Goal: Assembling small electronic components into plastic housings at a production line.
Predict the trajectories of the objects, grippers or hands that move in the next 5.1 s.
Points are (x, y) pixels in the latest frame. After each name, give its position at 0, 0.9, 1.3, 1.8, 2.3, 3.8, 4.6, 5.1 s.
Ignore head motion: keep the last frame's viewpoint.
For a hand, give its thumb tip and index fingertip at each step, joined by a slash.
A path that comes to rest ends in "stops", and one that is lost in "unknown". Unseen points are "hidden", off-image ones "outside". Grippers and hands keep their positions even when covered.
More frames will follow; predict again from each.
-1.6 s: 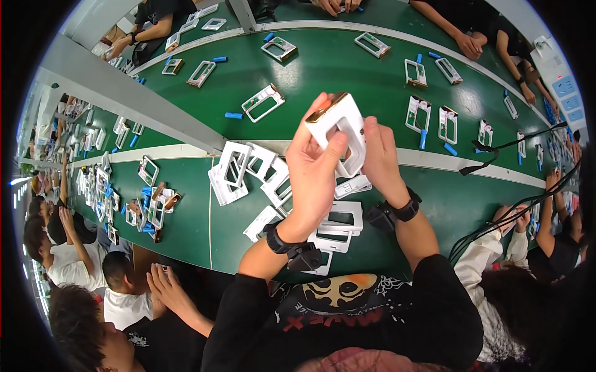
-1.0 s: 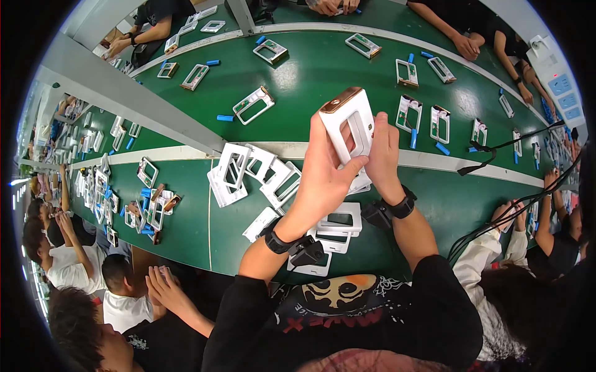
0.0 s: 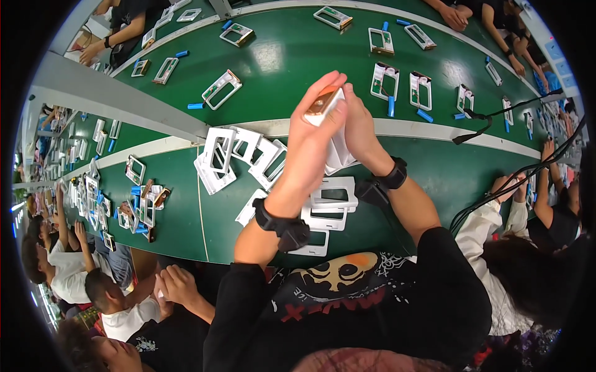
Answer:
closed white housing with copper cap: (330, 116) (359, 110) (372, 121) (371, 128) (355, 132) (412, 174) (379, 257) (401, 227)
left hand: (339, 98)/(334, 77) (330, 98)/(340, 105) (365, 142)/(356, 117) (373, 138)/(369, 115) (340, 143)/(344, 118) (411, 185)/(414, 153) (386, 280)/(377, 236) (394, 250)/(402, 227)
right hand: (352, 80)/(323, 112) (403, 97)/(362, 91) (416, 91)/(376, 103) (414, 94)/(381, 106) (405, 118)/(371, 119) (468, 140)/(427, 140) (385, 216)/(386, 214) (402, 190)/(410, 192)

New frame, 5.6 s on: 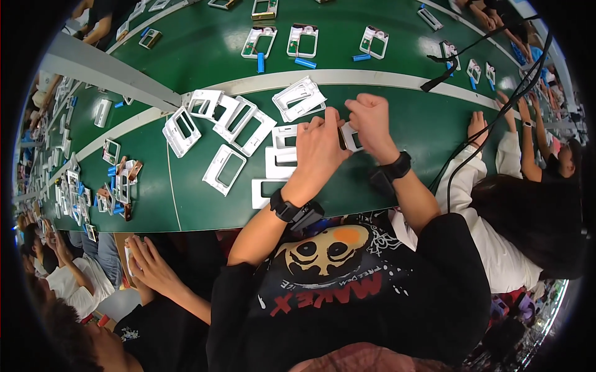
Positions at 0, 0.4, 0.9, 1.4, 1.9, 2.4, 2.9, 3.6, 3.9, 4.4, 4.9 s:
closed white housing with copper cap: (350, 136) (346, 137) (345, 124) (324, 99) (265, 24) (241, 21) (156, 54) (169, 80) stops
white plastic cover shell: (299, 98) (299, 98) (299, 98) (299, 98) (299, 98) (299, 98) (299, 98) (288, 90) (276, 121) (212, 214) (192, 212)
white housing with circuit board and blue battery: (130, 171) (130, 171) (130, 171) (130, 171) (130, 171) (130, 171) (130, 171) (130, 171) (130, 171) (130, 171) (127, 200)
left hand: (345, 154)/(339, 121) (343, 150)/(338, 118) (331, 138)/(332, 111) (317, 119)/(307, 93) (242, 36)/(241, 25) (216, 30)/(213, 22) (164, 44)/(157, 53) (195, 103)/(190, 90) (235, 114)/(224, 90) (145, 254)/(141, 227) (134, 267)/(125, 260)
right hand: (345, 101)/(370, 112) (337, 105)/(359, 112) (370, 101)/(385, 114) (374, 69)/(373, 84) (288, 9)/(285, 14) outside/(262, 2) (314, 11)/(314, 11) (284, 63)/(284, 57) (239, 111)/(229, 102) (126, 245)/(106, 223) (101, 248)/(93, 244)

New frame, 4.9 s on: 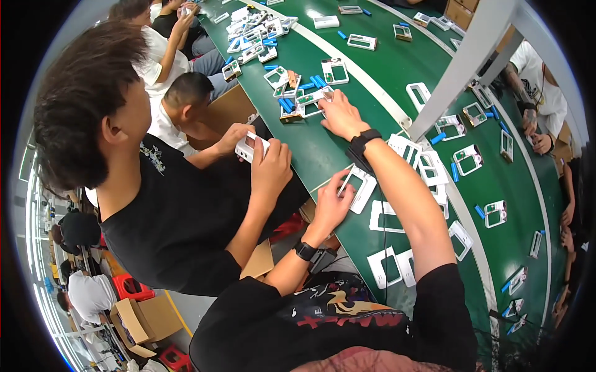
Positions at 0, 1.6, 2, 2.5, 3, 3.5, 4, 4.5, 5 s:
white plastic cover shell: (357, 189) (451, 225) stops
white housing with circuit board and blue battery: (313, 101) (474, 246) (479, 230) (492, 215) (503, 193) (489, 197) (491, 199) (489, 200) (495, 191)
left hand: (350, 187)/(348, 171) (532, 266)/(543, 255) (547, 255)/(551, 245) (549, 240)/(552, 229) (561, 200)/(562, 193) (553, 194)/(557, 185) (553, 199)/(556, 190) (551, 195)/(554, 186) (555, 193)/(559, 183)
right hand: (325, 121)/(322, 106) (539, 277)/(537, 276) (552, 270)/(551, 248) (545, 252)/(557, 238) (557, 214)/(568, 201) (550, 207)/(559, 196) (554, 213)/(563, 203) (551, 210)/(558, 204) (552, 210)/(562, 201)

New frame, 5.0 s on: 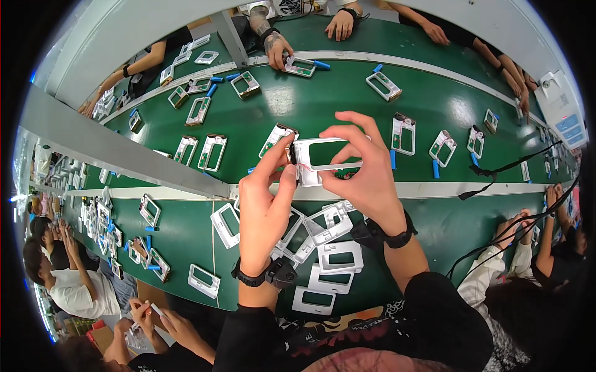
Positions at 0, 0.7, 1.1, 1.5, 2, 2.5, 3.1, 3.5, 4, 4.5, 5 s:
white housing with circuit board and blue battery: (328, 161) (314, 166) (316, 165) (320, 157) (327, 160) (344, 153) (339, 160) (337, 161) (334, 158) (336, 158) (341, 158)
left hand: (292, 173)/(288, 144) (282, 174)/(281, 147) (286, 172)/(283, 147) (290, 166)/(285, 143) (295, 166)/(291, 145) (310, 175)/(307, 147) (318, 171)/(303, 146) (317, 172)/(302, 146) (317, 170)/(300, 142) (302, 180)/(292, 142) (314, 172)/(287, 151)
right hand: (328, 181)/(326, 147) (317, 179)/(315, 153) (317, 177)/(319, 162) (322, 169)/(320, 141) (330, 170)/(326, 143) (343, 166)/(343, 132) (334, 175)/(334, 138) (332, 177)/(333, 138) (324, 176)/(331, 137) (326, 170)/(335, 133) (330, 169)/(340, 133)

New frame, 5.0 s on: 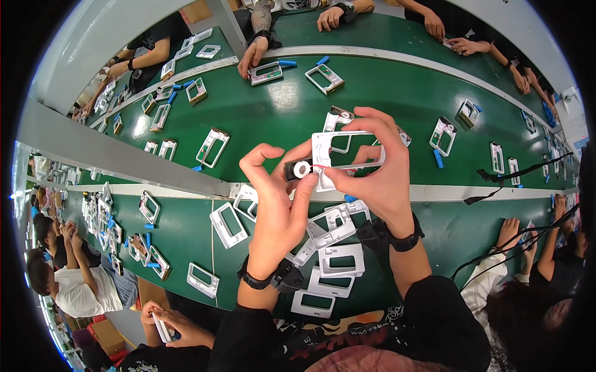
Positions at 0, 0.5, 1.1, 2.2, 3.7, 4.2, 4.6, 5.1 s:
white housing with circuit board and blue battery: (346, 159) (347, 159) (343, 158) (333, 171) (315, 193) (310, 187) (296, 196) (295, 201)
left hand: (313, 175)/(280, 151) (319, 171)/(297, 144) (321, 172)/(301, 140) (311, 185)/(290, 158) (277, 203)/(278, 179) (280, 200)/(275, 173) (270, 213)/(265, 186) (266, 216)/(262, 188)
right hand: (332, 171)/(346, 129) (332, 171)/(346, 131) (332, 171)/(346, 132) (326, 182)/(334, 145) (313, 221)/(322, 154) (308, 195)/(316, 137) (298, 209)/(295, 155) (297, 215)/(306, 152)

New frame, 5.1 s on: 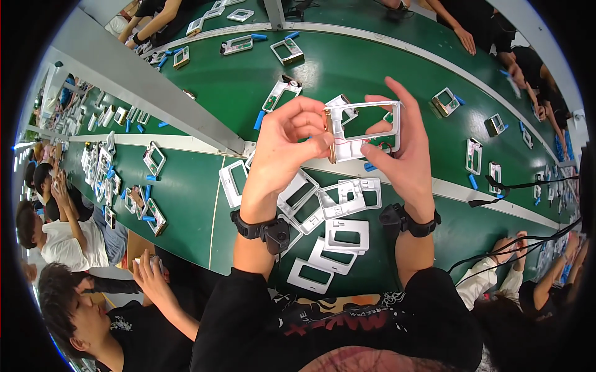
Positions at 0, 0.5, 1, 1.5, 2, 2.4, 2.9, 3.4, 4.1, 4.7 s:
white plastic cover shell: (341, 199) (341, 199) (341, 199) (341, 199) (341, 199) (340, 198) (356, 153) (355, 155) (356, 160) (345, 148)
white housing with circuit board and blue battery: (363, 130) (380, 164) (382, 179) (376, 191) (375, 212) (434, 232) (418, 159) (432, 129) (404, 126) (376, 140)
left hand: (329, 140)/(328, 114) (325, 143)/(330, 114) (330, 146)/(328, 113) (322, 158)/(322, 116) (299, 209)/(285, 168) (335, 242)/(337, 205) (360, 211)/(330, 159) (369, 189)/(341, 169) (344, 163)/(348, 149) (328, 159)/(321, 130)
right hand: (363, 144)/(382, 87) (434, 193)/(333, 117) (422, 241)/(332, 117) (405, 268)/(338, 122) (372, 287)/(365, 140) (411, 303)/(435, 145) (385, 203)/(428, 103) (393, 145)/(447, 96) (374, 151)/(413, 87) (347, 179)/(381, 88)

